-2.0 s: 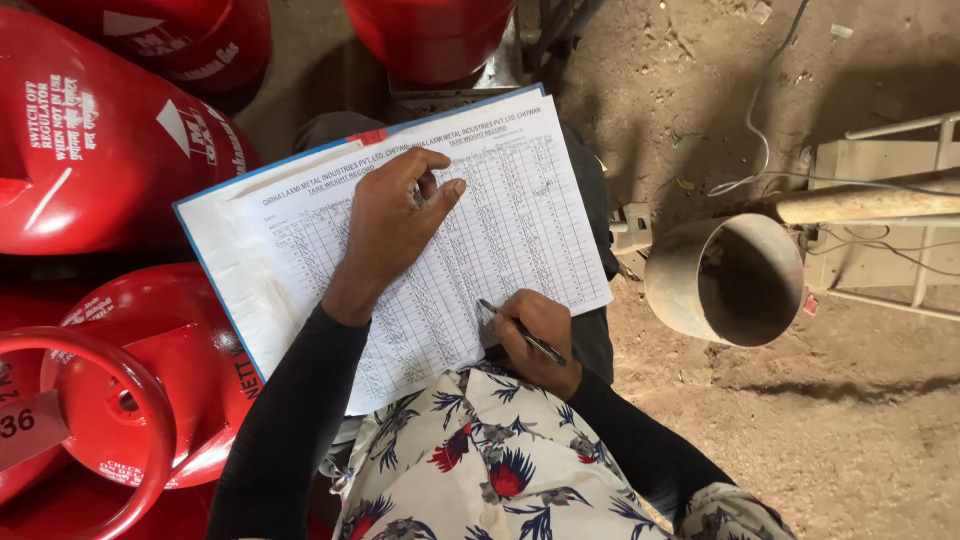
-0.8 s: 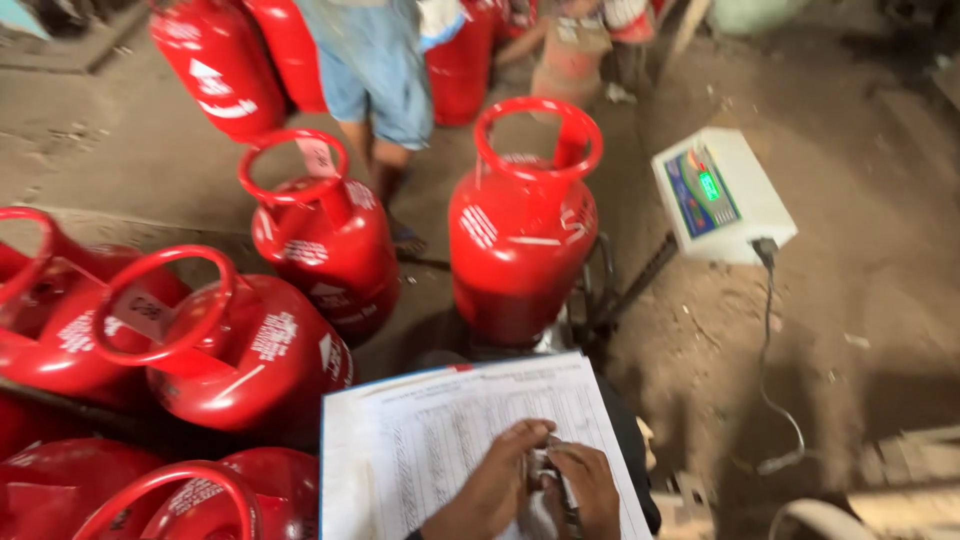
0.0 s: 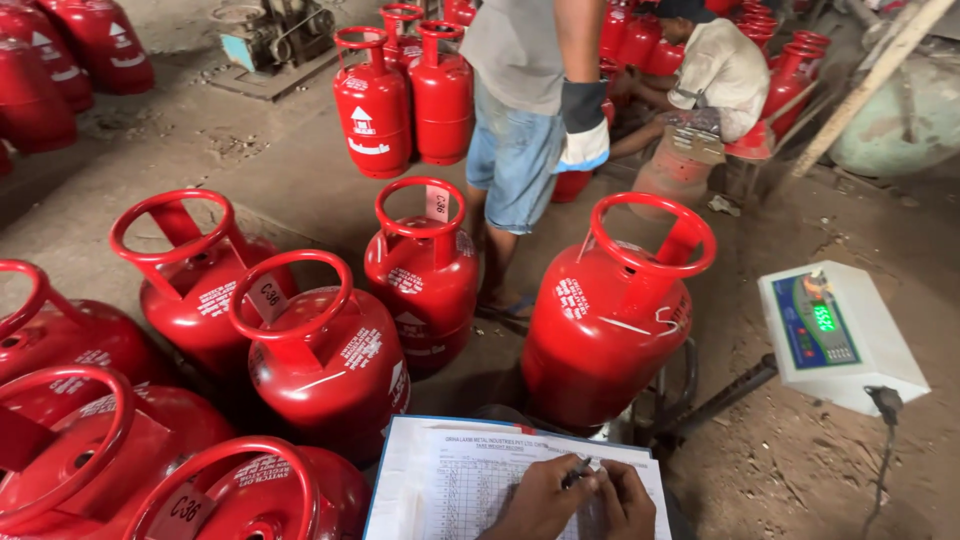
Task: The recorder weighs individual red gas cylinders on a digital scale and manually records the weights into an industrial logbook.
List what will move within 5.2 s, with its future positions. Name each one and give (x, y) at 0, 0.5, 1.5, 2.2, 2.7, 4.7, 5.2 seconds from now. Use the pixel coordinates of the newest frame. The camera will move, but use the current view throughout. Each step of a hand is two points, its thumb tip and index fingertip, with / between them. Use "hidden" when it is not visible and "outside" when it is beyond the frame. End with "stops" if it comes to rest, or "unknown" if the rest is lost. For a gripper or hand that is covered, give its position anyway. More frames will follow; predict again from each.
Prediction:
small white chalk piece: (595, 463) (594, 465) hidden hidden hidden hidden (605, 499)
left hand: (592, 477)/(591, 479) (595, 484)/(588, 484) (598, 495)/(592, 491) (603, 488)/(594, 484) (601, 488)/(597, 475) (584, 502)/(585, 483) (608, 498)/(596, 491)
right hand: (605, 475)/(601, 467) (603, 475)/(600, 465) (607, 474)/(609, 466) (602, 471)/(600, 462) (602, 469)/(598, 466) (614, 491)/(620, 483) (616, 490)/(617, 487)

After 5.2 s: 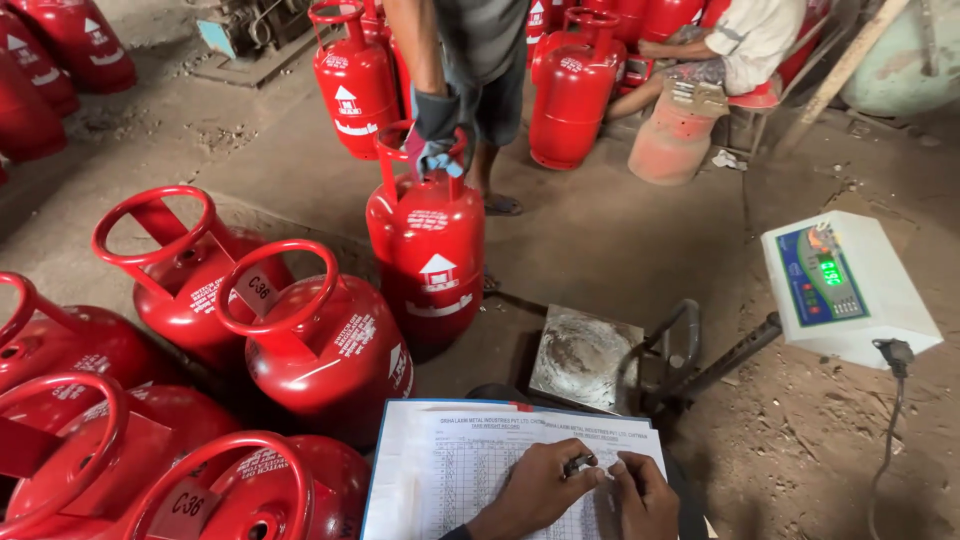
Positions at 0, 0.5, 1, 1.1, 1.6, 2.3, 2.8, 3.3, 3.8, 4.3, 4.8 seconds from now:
black pen: (578, 463) (551, 405) hidden hidden hidden (637, 228) (538, 413) (520, 464) (538, 480) (554, 476) (526, 434)
red gas cylinder: (427, 247) (427, 247) (615, 278) (626, 284) (641, 293) (616, 289) (609, 280) stops
small white chalk piece: (607, 474) hidden hidden hidden hidden hidden hidden (658, 416) (673, 269) (688, 282) hidden
left hand: (604, 475)/(593, 468) (575, 401)/(581, 414) (597, 209)/(585, 187) (618, 214)/(607, 196) (657, 237)/(643, 220) (652, 234)/(645, 221) (557, 410)/(571, 425) (544, 458)/(542, 461) (569, 473)/(561, 477) (581, 473)/(577, 475) (548, 430)/(573, 427)
right hand: (618, 465)/(619, 461) (612, 460)/(616, 457) (617, 462)/(619, 460) (618, 464)/(620, 460) (615, 461)/(616, 457) (612, 456)/(611, 452) (613, 461)/(610, 447) (660, 426)/(656, 410) (680, 274)/(680, 267) (683, 291)/(685, 291) (605, 429)/(607, 417)

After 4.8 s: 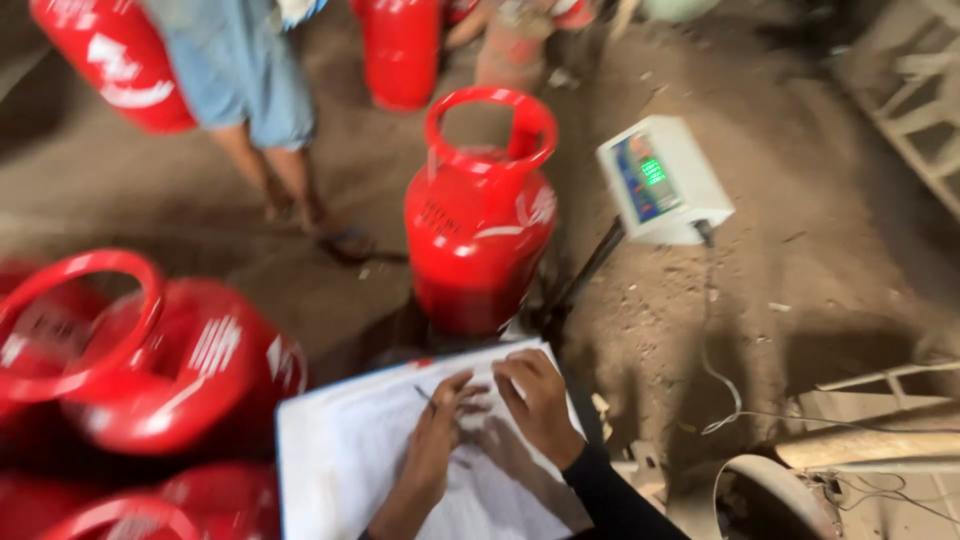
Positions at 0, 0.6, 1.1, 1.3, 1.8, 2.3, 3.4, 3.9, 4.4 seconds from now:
black pen: (430, 402) (490, 478) (506, 448) (522, 442) (598, 436) hidden hidden (404, 446) (402, 446)
blue logbook with white record sheets: (427, 450) (427, 450) (445, 441) (439, 445) (452, 440) (466, 437) (448, 446) (449, 449) (434, 442)
left hand: (451, 391)/(474, 380) (379, 470)/(380, 456) (349, 472)/(324, 446) (413, 488)/(385, 470) outside/(524, 496) (405, 509)/(400, 485) outside (379, 534)/outside (382, 536)/outside
right hand: (502, 374)/(501, 362) (469, 507)/(475, 475) (481, 488)/(486, 456) (488, 484)/(499, 441) (568, 435)/(582, 419) (603, 437)/(598, 425) (721, 437)/(691, 412) (394, 452)/(382, 436) (382, 438)/(384, 443)

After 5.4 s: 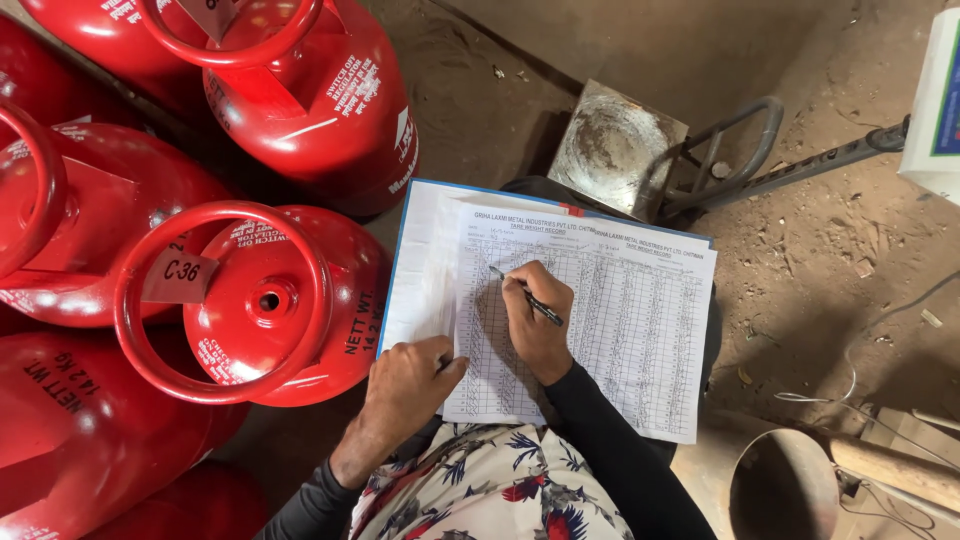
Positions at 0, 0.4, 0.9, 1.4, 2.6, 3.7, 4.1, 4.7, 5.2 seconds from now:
black pen: (526, 295) (648, 355) (576, 341) (589, 293) hidden (788, 28) (734, 32) (494, 273) (531, 288)
red gas cylinder: (312, 98) (312, 98) (312, 98) (312, 98) (312, 98) (721, 113) (707, 106) stops
small white chalk piece: hidden hidden hidden hidden hidden hidden hidden (657, 300) (804, 103)
left hand: (464, 364)/(442, 374) (467, 355)/(447, 345) (589, 321)/(592, 316) (609, 303)/(612, 292) (647, 73)/(640, 48) (811, 40)/(792, 15) (777, 28)/outside (523, 269)/(519, 274) (563, 286)/(552, 285)
right hand: (511, 277)/(510, 286) (638, 335)/(631, 339) (582, 357)/(605, 322) (645, 298)/(650, 294) (607, 301)/(603, 305) (617, 300)/(612, 302) (625, 299)/(621, 283) (659, 305)/(654, 289) (800, 113)/(804, 111)

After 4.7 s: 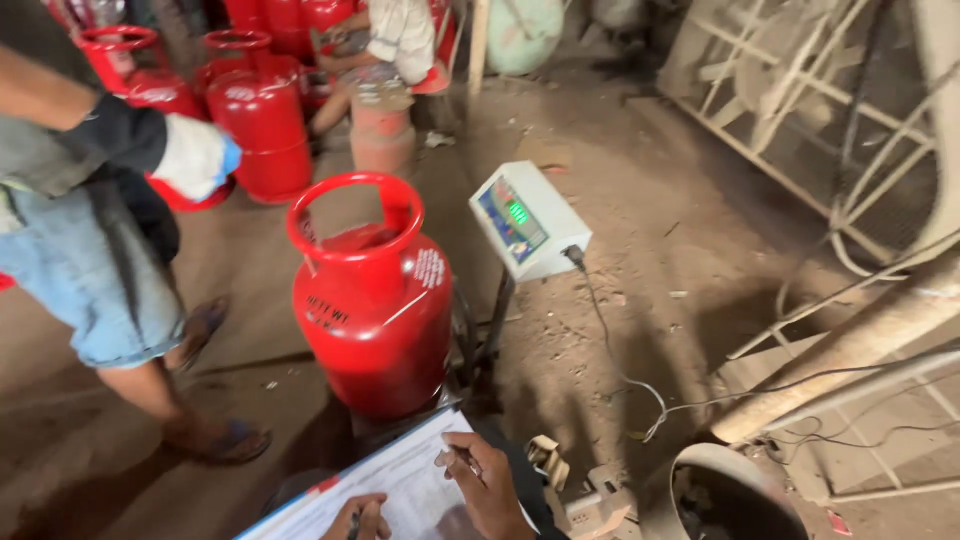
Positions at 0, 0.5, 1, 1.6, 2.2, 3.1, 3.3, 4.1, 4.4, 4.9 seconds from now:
black pen: (354, 523) (383, 512) (381, 508) (364, 527) outside outside outside (490, 494) stops
blue logbook with white record sheets: (405, 492) (405, 492) (405, 492) (405, 492) (405, 492) outside (369, 529) outside (357, 539) outside
small white chalk piece: (447, 447) (424, 266) (416, 280) (384, 393) outside hidden hidden hidden hidden hidden
left hand: (375, 497)/(380, 501) (404, 486)/(402, 490) (400, 490)/(401, 491) (344, 492)/(385, 464) (321, 525)/(343, 522) outside/(331, 506) outside/(312, 535) outside stops
right hand: (448, 452)/(442, 440) (427, 272)/(429, 269) (421, 280)/(424, 280) (379, 527)/(364, 507) outside outside outside (474, 484)/(477, 494) stops

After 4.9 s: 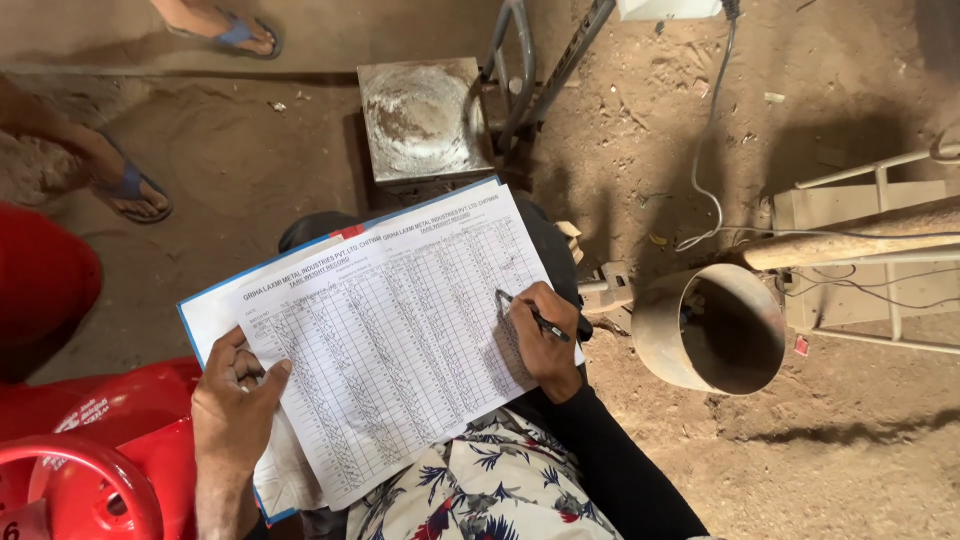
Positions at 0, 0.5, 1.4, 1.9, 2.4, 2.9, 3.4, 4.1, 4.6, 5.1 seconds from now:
black pen: (534, 316) (601, 298) hidden hidden outside outside outside (363, 294) (384, 294) (399, 294)
red gas cylinder: (45, 278) (45, 278) (45, 278) (434, 37) (423, 45) (403, 51) (399, 56) (390, 48) stops
small white chalk piece: hidden hidden (502, 291) (499, 303) (494, 303) (493, 304) hidden hidden (521, 159) outside
left hand: (284, 366)/(250, 328) (280, 357)/(216, 323) (321, 72)/(314, 34) outside outside outside outside (383, 280)/(403, 286) unknown
right hand: (519, 300)/(519, 314) (587, 283)/(581, 286) (502, 293)/(497, 291) (494, 299)/(496, 303) (490, 305)/(492, 304) (487, 308)/(489, 303) (493, 302)/(494, 282) (496, 306)/(489, 287) (528, 170)/(524, 158) (457, 20)/(455, 3)

